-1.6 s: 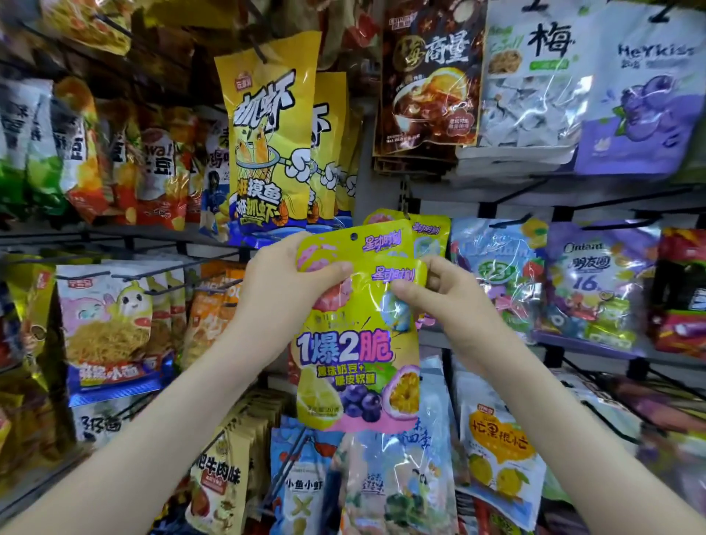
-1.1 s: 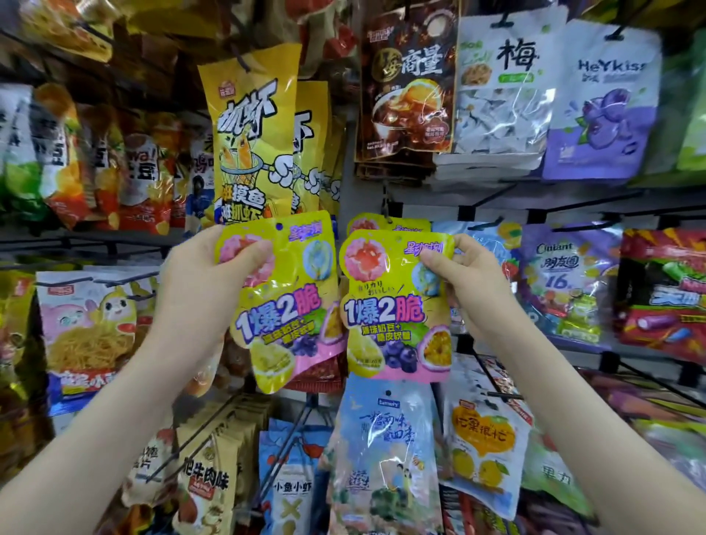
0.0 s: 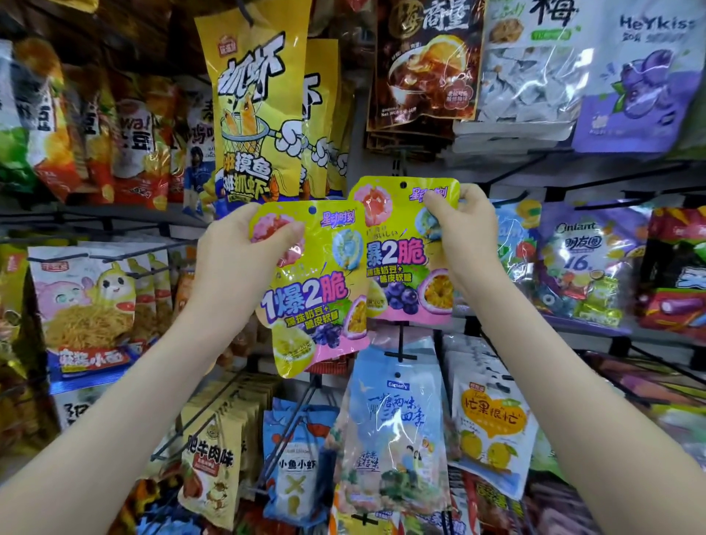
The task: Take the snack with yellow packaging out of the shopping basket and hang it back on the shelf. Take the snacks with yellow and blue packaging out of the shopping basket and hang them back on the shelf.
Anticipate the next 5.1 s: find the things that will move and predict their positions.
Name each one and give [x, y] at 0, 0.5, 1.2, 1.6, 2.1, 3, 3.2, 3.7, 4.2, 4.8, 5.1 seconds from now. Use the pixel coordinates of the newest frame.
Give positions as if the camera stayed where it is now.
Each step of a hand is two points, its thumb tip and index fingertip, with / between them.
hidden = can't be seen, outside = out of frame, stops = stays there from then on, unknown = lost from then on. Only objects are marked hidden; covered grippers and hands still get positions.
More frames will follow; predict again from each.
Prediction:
yellow candy pouch: [311, 287] [302, 278] [339, 283] [394, 262] [402, 252] [405, 248] [403, 253] [398, 243] hidden hidden hidden
left hand: [303, 219]/[287, 237] [295, 203]/[267, 200] [331, 219]/[320, 223] [370, 203]/[358, 216] [387, 190]/[394, 168] [389, 187]/[391, 163] [385, 198]/[386, 173] [389, 241]/[385, 203] outside outside outside
right hand: [424, 192]/[437, 201] [417, 188]/[432, 200] [417, 195]/[442, 185] [406, 224]/[398, 189] [431, 210]/[416, 172] [440, 217]/[410, 168] [421, 222]/[405, 177] [402, 252]/[415, 213] outside outside outside

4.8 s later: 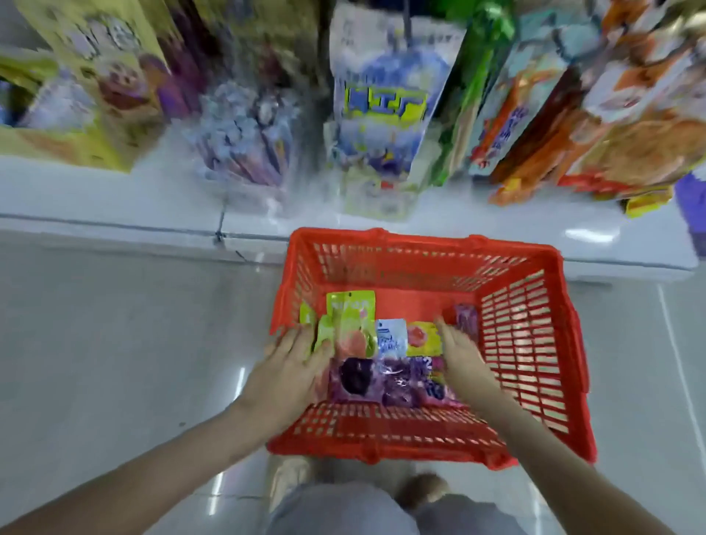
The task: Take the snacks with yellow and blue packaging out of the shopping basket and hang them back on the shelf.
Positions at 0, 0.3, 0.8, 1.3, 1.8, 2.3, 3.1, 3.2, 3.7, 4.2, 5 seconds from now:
yellow candy pouch: [425, 344] [425, 344] [386, 317] [339, 300] [284, 2] hidden hidden hidden hidden hidden hidden
left hand: [305, 405]/[321, 354] [327, 374]/[332, 338] [382, 321]/[367, 323] [336, 302]/[309, 317] unknown
right hand: [446, 364]/[441, 317] [422, 343]/[420, 327] [391, 300]/[393, 294] [392, 333]/[395, 329] outside unknown

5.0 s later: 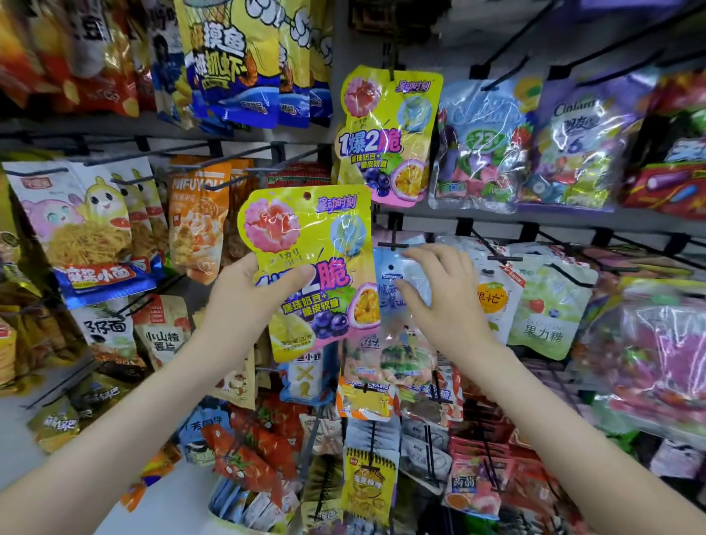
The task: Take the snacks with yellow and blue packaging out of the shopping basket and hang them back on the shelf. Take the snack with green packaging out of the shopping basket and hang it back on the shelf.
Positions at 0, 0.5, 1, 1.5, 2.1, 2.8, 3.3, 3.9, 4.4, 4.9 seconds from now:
yellow candy pouch: [313, 270] [394, 172] [389, 132] [394, 133] hidden hidden hidden hidden hidden hidden
left hand: [310, 265]/[291, 247] [392, 162]/[376, 139] [386, 110]/[361, 48] [398, 134]/[382, 82] outside/[510, 523] outside outside outside outside outside
right hand: [400, 279]/[404, 252] [414, 102]/[404, 69] [420, 70]/[398, 54] [394, 108]/[403, 72] [521, 501]/[508, 466] outside outside outside outside outside

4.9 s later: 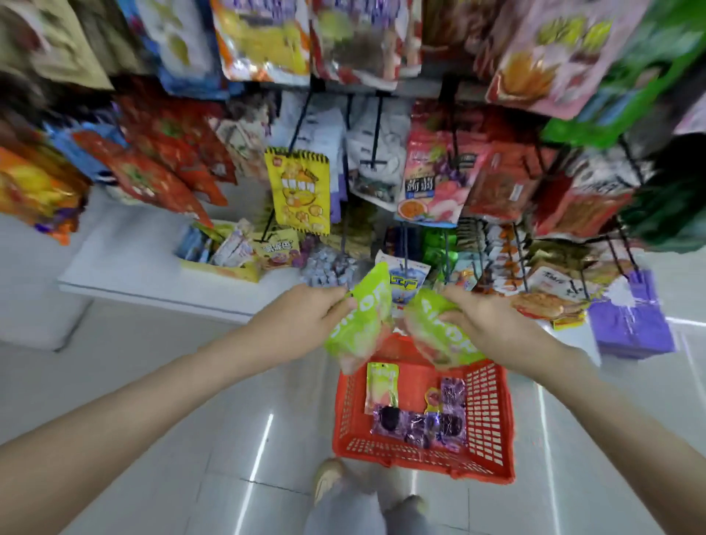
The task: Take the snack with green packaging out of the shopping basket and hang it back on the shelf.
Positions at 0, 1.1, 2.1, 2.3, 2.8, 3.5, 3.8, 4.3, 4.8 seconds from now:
green SIFOR guava pouch: [360, 320] hidden hidden hidden hidden hidden hidden hidden outside

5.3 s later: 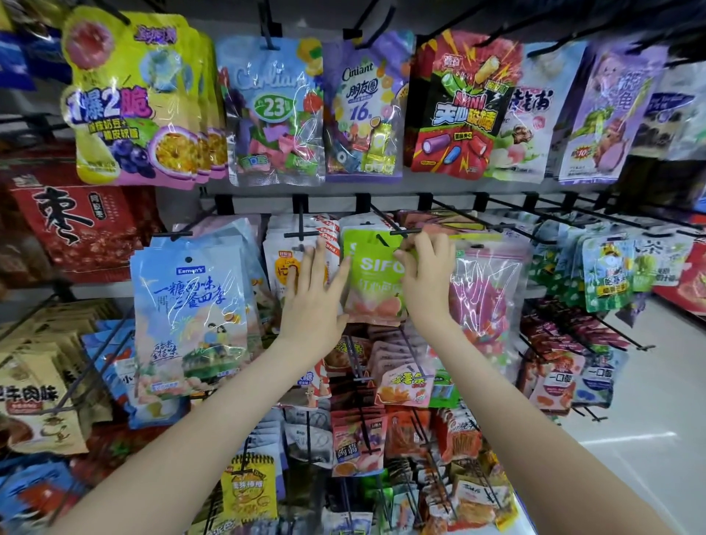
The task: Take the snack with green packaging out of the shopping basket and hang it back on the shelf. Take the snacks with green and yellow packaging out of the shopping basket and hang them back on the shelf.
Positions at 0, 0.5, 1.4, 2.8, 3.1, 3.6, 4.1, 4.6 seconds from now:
green SIFOR guava pouch: [378, 282] [357, 333] [341, 349] [369, 275] [376, 268] hidden hidden hidden
left hand: [347, 311]/[344, 252] [336, 313]/[346, 257] [350, 317]/[362, 320] [338, 313]/[328, 264] [344, 380]/[338, 333] outside outside outside
right hand: [403, 252]/[404, 252] [390, 259]/[390, 244] [365, 317]/[360, 308] [367, 278]/[401, 229] [356, 312]/[369, 280] outside outside outside

